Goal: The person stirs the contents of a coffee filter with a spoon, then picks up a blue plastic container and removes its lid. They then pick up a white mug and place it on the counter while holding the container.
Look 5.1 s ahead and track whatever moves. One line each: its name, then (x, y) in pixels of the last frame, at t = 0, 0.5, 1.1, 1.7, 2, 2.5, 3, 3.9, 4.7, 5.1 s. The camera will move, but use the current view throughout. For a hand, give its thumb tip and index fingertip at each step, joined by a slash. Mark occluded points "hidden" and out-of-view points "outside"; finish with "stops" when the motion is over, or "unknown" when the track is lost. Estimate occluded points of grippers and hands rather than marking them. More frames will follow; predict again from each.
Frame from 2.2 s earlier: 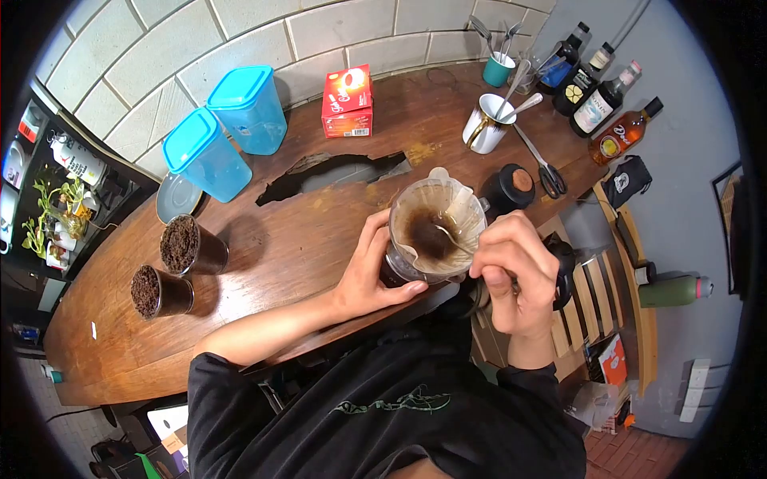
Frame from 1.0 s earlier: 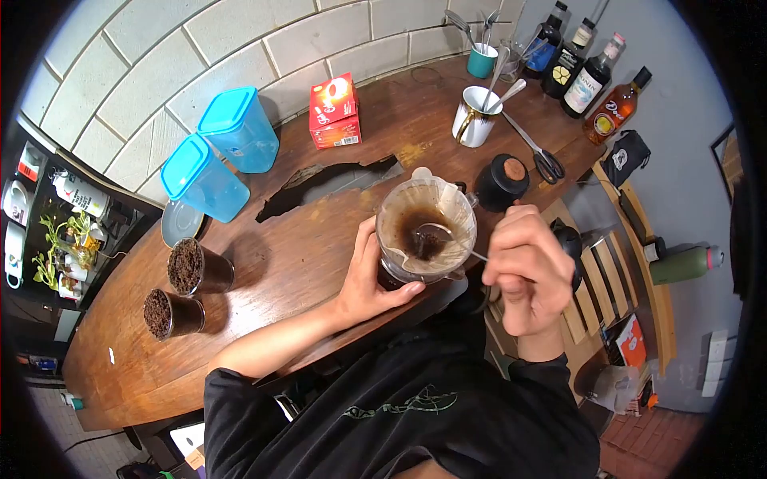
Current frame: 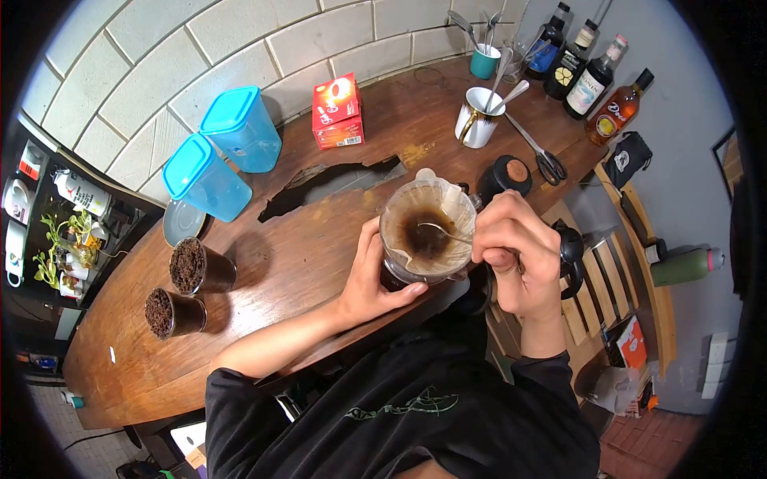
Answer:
metal spoon: (461, 239) (467, 231) (470, 256) (471, 237) (467, 237) (474, 230) stops
right hand: (474, 251)/(482, 246) (473, 247)/(484, 244) (488, 281)/(492, 267) (478, 256)/(487, 252) (472, 252)/(481, 248) (494, 234)/(491, 216) (576, 222)/(562, 187) unknown

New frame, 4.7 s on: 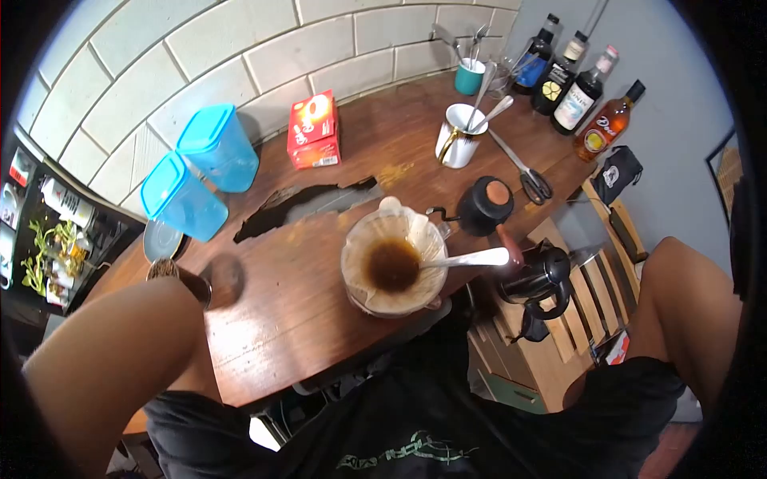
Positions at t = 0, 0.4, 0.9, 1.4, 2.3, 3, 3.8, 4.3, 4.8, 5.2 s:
metal spoon: (446, 261) (446, 261) (446, 261) (446, 261) (446, 261) (437, 257) (447, 266) (444, 266) (437, 281) (432, 288)

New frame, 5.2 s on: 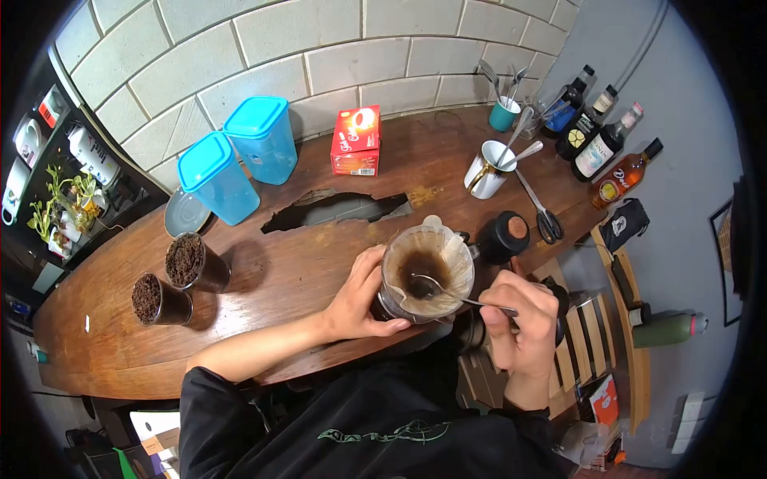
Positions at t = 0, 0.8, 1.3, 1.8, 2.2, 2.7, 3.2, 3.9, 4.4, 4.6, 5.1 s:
metal spoon: (461, 299) (478, 286) (464, 295) (457, 291) (463, 289) (461, 288) (462, 287) (461, 288) (465, 291) (474, 288) (464, 296)
right hand: (476, 308)/(485, 303) (479, 301)/(493, 285) (474, 301)/(481, 297) (473, 296)/(480, 299) (477, 289)/(486, 294) (472, 291)/(482, 294) (477, 288)/(488, 297) (478, 291)/(488, 300) (488, 293)/(493, 306) (501, 294)/(505, 305) (474, 302)/(488, 305)

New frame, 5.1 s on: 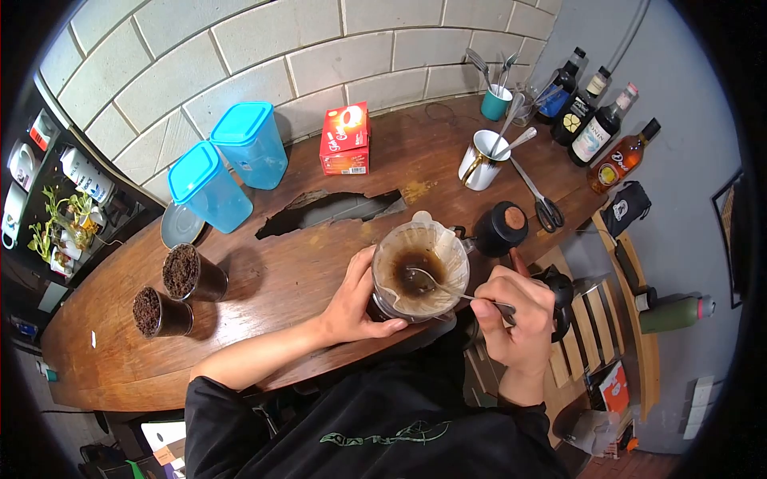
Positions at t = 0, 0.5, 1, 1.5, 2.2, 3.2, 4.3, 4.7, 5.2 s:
metal spoon: (458, 295) (469, 287) (456, 286) (458, 275) (464, 267) (456, 300) (456, 312) (457, 301) (467, 279)
right hand: (468, 301)/(483, 303) (470, 304)/(489, 294) (468, 289)/(479, 290) (478, 262)/(483, 281) (500, 238)/(497, 271) (453, 309)/(474, 303) (459, 334)/(481, 313) (460, 316)/(478, 302) (466, 296)/(485, 279)

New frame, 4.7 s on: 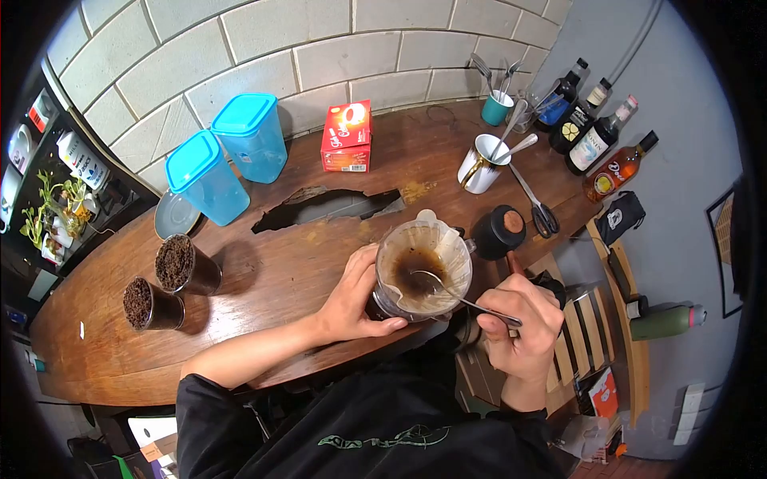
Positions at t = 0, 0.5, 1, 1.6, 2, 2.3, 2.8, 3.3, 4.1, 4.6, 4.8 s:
metal spoon: (461, 299) (472, 278) (458, 279) (462, 263) (464, 260) (462, 260) (467, 263) (463, 270) (467, 277) (461, 273) (470, 272)
left hand: (405, 325)/(394, 256) (405, 324)/(394, 256) (404, 324)/(393, 258) (404, 325)/(395, 258) (401, 326)/(394, 259) (399, 325)/(391, 259) (397, 329)/(385, 258) (400, 324)/(388, 250) stops
right hand: (464, 315)/(482, 301) (471, 294)/(490, 279) (472, 279)/(481, 281) (490, 246)/(489, 267) (497, 237)/(490, 263) (498, 238)/(490, 262) (498, 259)/(491, 271) (474, 286)/(491, 276) (478, 283)/(487, 274) (478, 282)/(482, 277) (484, 285)/(487, 277)

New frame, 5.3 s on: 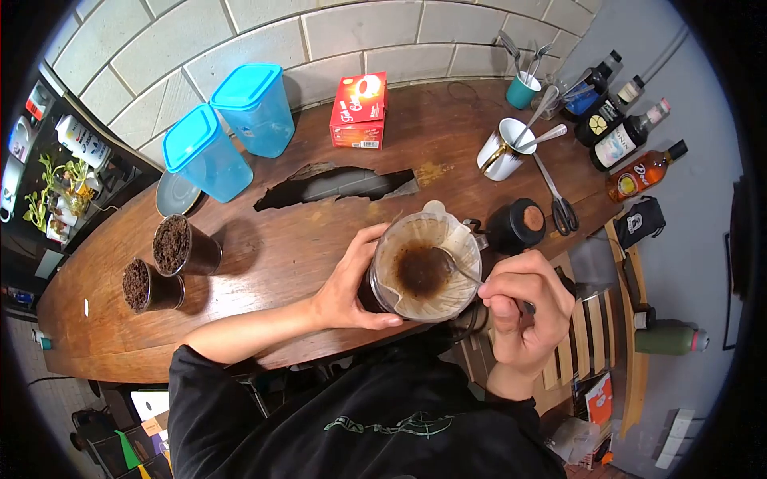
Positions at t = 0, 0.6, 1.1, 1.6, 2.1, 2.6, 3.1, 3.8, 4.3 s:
metal spoon: (471, 278) (467, 270) (480, 259) (481, 250) (476, 255) (466, 269) (482, 263) (473, 271) (475, 267)
left hand: (398, 324)/(392, 230) (401, 322)/(398, 241) (400, 324)/(400, 240) (400, 330)/(395, 236) (401, 330)/(398, 252) stops
right hand: (483, 292)/(489, 284) (514, 261)/(499, 268) (537, 236)/(515, 251) (552, 241)/(520, 248) (531, 273)/(508, 263) (497, 265)/(488, 268) (539, 278)/(513, 269) (509, 272)/(496, 274) (525, 255)/(500, 264)

